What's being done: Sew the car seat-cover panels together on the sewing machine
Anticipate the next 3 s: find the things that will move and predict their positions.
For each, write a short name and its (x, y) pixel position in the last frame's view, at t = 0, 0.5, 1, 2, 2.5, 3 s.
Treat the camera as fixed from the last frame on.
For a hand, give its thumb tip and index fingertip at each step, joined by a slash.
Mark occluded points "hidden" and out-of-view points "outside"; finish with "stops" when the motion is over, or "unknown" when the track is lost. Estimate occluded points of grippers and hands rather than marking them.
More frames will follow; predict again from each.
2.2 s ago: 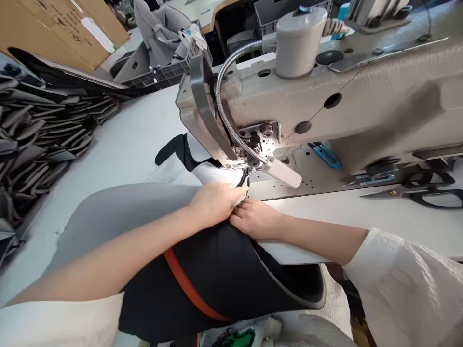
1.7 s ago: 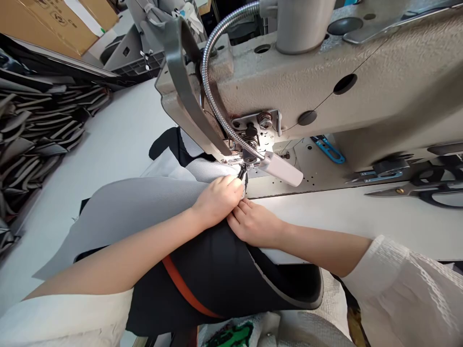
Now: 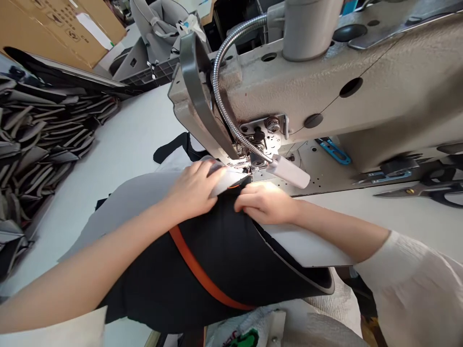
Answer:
black and grey seat-cover panels with orange stripe: (203, 236) (208, 238) (210, 243) (218, 238) (221, 234) (220, 234)
left hand: (214, 187)/(226, 171) (230, 203)/(233, 196) (233, 203)/(242, 190) (240, 194)/(244, 182) (244, 194)/(249, 179) (233, 198)/(246, 179)
right hand: (242, 207)/(235, 212) (246, 222)/(230, 222) (241, 235)/(232, 234) (264, 214)/(248, 208) (272, 205)/(250, 204) (268, 209)/(251, 209)

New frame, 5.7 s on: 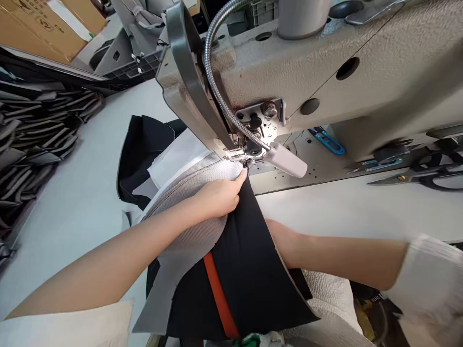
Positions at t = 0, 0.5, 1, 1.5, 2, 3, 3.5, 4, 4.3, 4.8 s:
black and grey seat-cover panels with orange stripe: (211, 231) (212, 229) (212, 229) (206, 233) (204, 230) (195, 237) (203, 230) stops
left hand: (233, 195)/(244, 171) (232, 193)/(244, 171) (241, 188)/(247, 173) (232, 187)/(244, 169) (152, 229)/(175, 212) (201, 191)/(201, 197) (236, 190)/(228, 200) (235, 177)/(241, 167) (237, 175)/(234, 174) (237, 171)/(233, 173)

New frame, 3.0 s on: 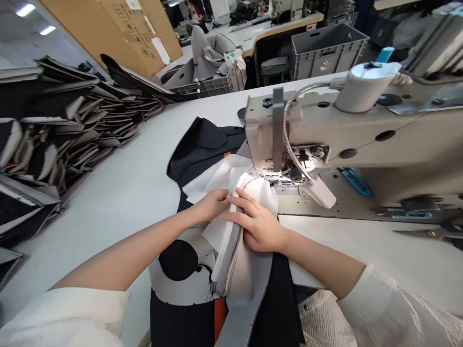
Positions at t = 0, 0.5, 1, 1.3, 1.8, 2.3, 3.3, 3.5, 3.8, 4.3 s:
black and grey seat-cover panels with orange stripe: (221, 236) (228, 232) (228, 232) (228, 230) (229, 232) stops
left hand: (232, 197)/(229, 202) (266, 204)/(256, 211) (263, 192)/(268, 185) (264, 190)/(261, 189) (265, 187)/(260, 188) (269, 206)/(272, 194) (266, 199)/(270, 189) (269, 200)/(270, 187) (269, 200)/(270, 185) (266, 217)/(260, 213)
right hand: (247, 227)/(224, 216) (218, 258)/(216, 243) (253, 233)/(243, 226) (250, 235)/(248, 233) (254, 235)/(248, 233) (256, 237)/(253, 238) (254, 236)/(252, 236) (256, 236)/(255, 240) (257, 237)/(255, 241) (292, 257)/(273, 251)

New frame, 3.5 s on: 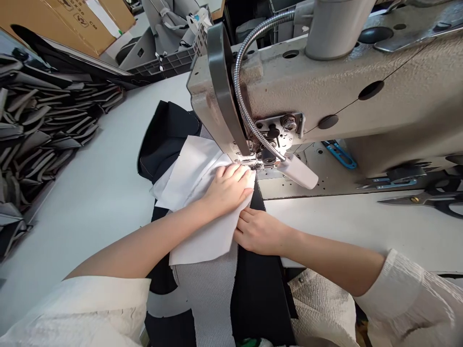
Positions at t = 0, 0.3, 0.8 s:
left hand: (250, 187)/(252, 173) (251, 187)/(251, 171) (249, 206)/(242, 203)
right hand: (239, 228)/(239, 231) (240, 229)/(239, 232) (278, 243)/(257, 241)

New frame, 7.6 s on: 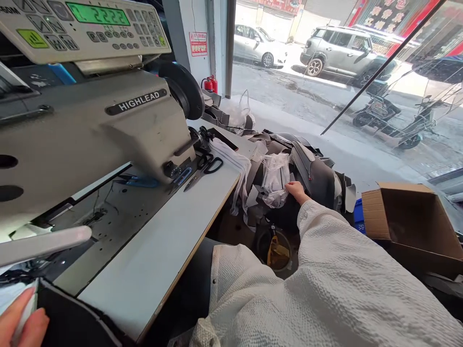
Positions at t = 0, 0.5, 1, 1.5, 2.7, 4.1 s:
grey strip with black plastic edge: (284, 179) (258, 172) (149, 279) (126, 336) outside hidden
right hand: (284, 182)/(285, 182) (230, 193)/(234, 198) (96, 257)/(81, 271) outside/(65, 338) (81, 341)/(54, 332) outside

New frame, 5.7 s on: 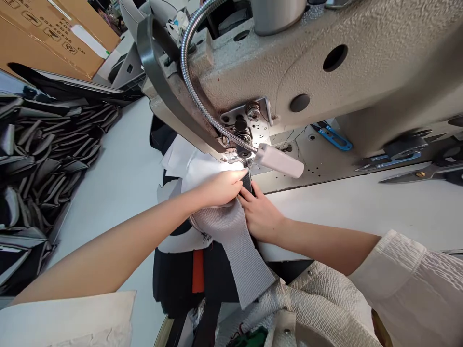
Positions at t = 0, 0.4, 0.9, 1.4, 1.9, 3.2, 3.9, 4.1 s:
left hand: (238, 182)/(249, 176) (229, 205)/(240, 177) (226, 199)/(239, 178) (227, 200)/(241, 178) (227, 205)/(239, 180) (237, 181)/(246, 181) (224, 181)/(227, 183) (227, 182)/(232, 177)
right hand: (236, 215)/(231, 206) (246, 244)/(232, 223) (248, 224)/(251, 227) (242, 250)/(243, 252) (250, 232)/(239, 224) (248, 214)/(234, 203) (252, 208)/(234, 199) (238, 206)/(227, 204)

